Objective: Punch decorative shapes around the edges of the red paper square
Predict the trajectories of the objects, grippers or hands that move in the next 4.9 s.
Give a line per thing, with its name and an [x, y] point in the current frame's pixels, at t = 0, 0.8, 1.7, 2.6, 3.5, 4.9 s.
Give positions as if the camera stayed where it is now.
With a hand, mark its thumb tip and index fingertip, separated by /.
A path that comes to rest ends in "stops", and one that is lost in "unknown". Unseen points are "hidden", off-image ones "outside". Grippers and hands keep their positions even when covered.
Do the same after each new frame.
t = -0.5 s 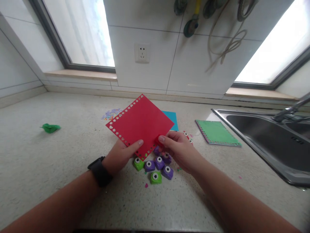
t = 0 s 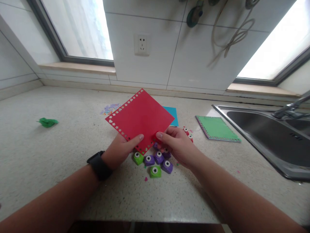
red paper square: [140, 119] [140, 120] [140, 120] [135, 116] [138, 116] [129, 110]
red craft punch: [158, 137] [158, 138] [157, 138] [169, 129] [170, 140] hidden
left hand: [145, 135]/[142, 137] [145, 134]/[146, 128] [146, 134]/[146, 126] [141, 133]/[137, 141] [138, 133]/[137, 134] [134, 127]/[132, 131]
right hand: [155, 134]/[155, 138] [153, 135]/[154, 138] [153, 135]/[154, 138] [166, 124]/[168, 131] [164, 144]/[167, 148] [146, 139]/[152, 136]

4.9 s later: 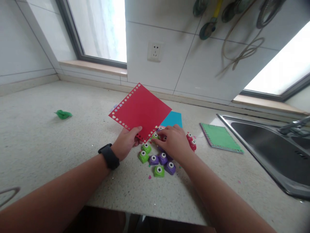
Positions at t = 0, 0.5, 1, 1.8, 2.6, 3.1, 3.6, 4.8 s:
red paper square: [140, 111] [141, 111] [133, 119] [133, 121] [147, 117] [148, 119] stops
green craft punch: [155, 137] [190, 115] [228, 120] [221, 127] [188, 127] [176, 132] [171, 135] [169, 137]
left hand: [143, 127]/[141, 131] [148, 128]/[143, 143] [147, 128]/[142, 147] [146, 129]/[140, 148] [151, 134]/[144, 142] [151, 134]/[149, 138] [152, 135]/[151, 136] [152, 135]/[148, 138]
right hand: [152, 140]/[158, 138] [187, 118]/[189, 116] [191, 133]/[206, 119] [184, 136]/[197, 125] [176, 127]/[175, 128] [168, 131]/[165, 132] [166, 133]/[162, 132] [164, 134]/[162, 134]

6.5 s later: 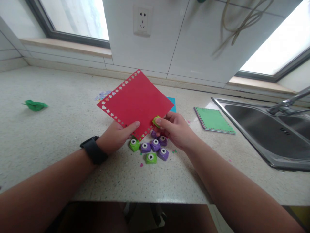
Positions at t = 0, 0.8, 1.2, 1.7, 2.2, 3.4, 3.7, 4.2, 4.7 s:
red paper square: [136, 104] [133, 101] [134, 101] [135, 100] [135, 100] [121, 95] stops
green craft punch: [157, 121] [169, 114] [171, 112] [169, 118] hidden [164, 129] stops
left hand: [142, 122]/[137, 127] [139, 119]/[135, 124] [137, 117]/[139, 117] [133, 115]/[138, 112] [133, 115]/[138, 110] [128, 111]/[124, 113] stops
right hand: [154, 119]/[153, 121] [168, 109]/[171, 114] [171, 107]/[173, 114] [163, 115]/[168, 119] unknown

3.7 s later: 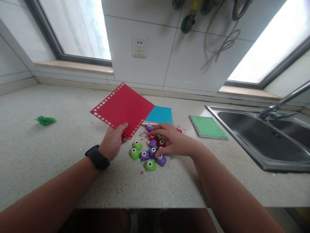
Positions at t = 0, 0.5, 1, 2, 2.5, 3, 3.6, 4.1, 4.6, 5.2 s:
red paper square: [123, 109] [123, 109] [124, 109] [124, 109] [124, 109] [126, 109] [125, 111] [120, 117] [121, 120] [128, 115]
purple craft punch: [145, 155] [145, 155] [145, 155] [145, 155] [145, 155] [141, 150] [178, 109] [189, 114] [188, 117] [176, 120]
purple craft punch: [161, 161] [161, 161] [161, 161] [155, 155] [157, 156] stops
left hand: [129, 123]/[126, 125] [129, 123]/[126, 125] [130, 123]/[127, 126] [130, 123]/[128, 125] [130, 123]/[128, 125] [130, 123]/[129, 127] [133, 126]/[126, 142] [132, 127]/[126, 144] [134, 128]/[128, 146] [135, 132]/[132, 142]
right hand: [154, 156]/[148, 137] [143, 158]/[143, 148] [157, 143]/[153, 141] [157, 164]/[154, 156] [156, 168]/[154, 159] [142, 155]/[143, 147] [179, 111]/[181, 111] [171, 126]/[180, 112] [169, 128]/[178, 116] [165, 122]/[164, 120]

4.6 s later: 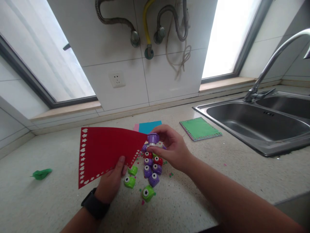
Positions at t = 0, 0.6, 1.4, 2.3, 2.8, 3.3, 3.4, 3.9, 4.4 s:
red paper square: [109, 152] [116, 145] [122, 144] stops
purple craft punch: [153, 139] [151, 141] [145, 150] [143, 152] stops
left hand: [124, 156]/[122, 176] [127, 159]/[126, 171] [129, 157]/[131, 154] [130, 158]/[133, 151] [130, 159]/[133, 151] [130, 158]/[134, 155] stops
right hand: [147, 150]/[153, 136] [145, 144]/[146, 141] [140, 149]/[143, 151] [138, 151]/[141, 152] stops

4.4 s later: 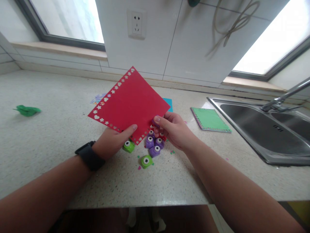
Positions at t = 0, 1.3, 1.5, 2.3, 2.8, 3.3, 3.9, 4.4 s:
red paper square: [130, 105] [129, 104] [129, 104] [128, 102] [129, 104] [134, 105] [140, 108] [138, 100]
purple craft punch: [156, 120] [156, 120] [158, 119] [165, 121] [162, 122] [162, 122] [163, 123] [163, 125]
left hand: [139, 124]/[142, 123] [138, 125]/[141, 122] [137, 124]/[140, 122] [130, 120]/[130, 123] [131, 122]/[131, 124] unknown
right hand: [153, 117]/[154, 121] [152, 117]/[154, 121] [156, 114]/[156, 119] [161, 120]/[164, 125] [162, 120]/[165, 125] [162, 119]/[162, 125] [162, 112]/[159, 117] [161, 111]/[157, 112]

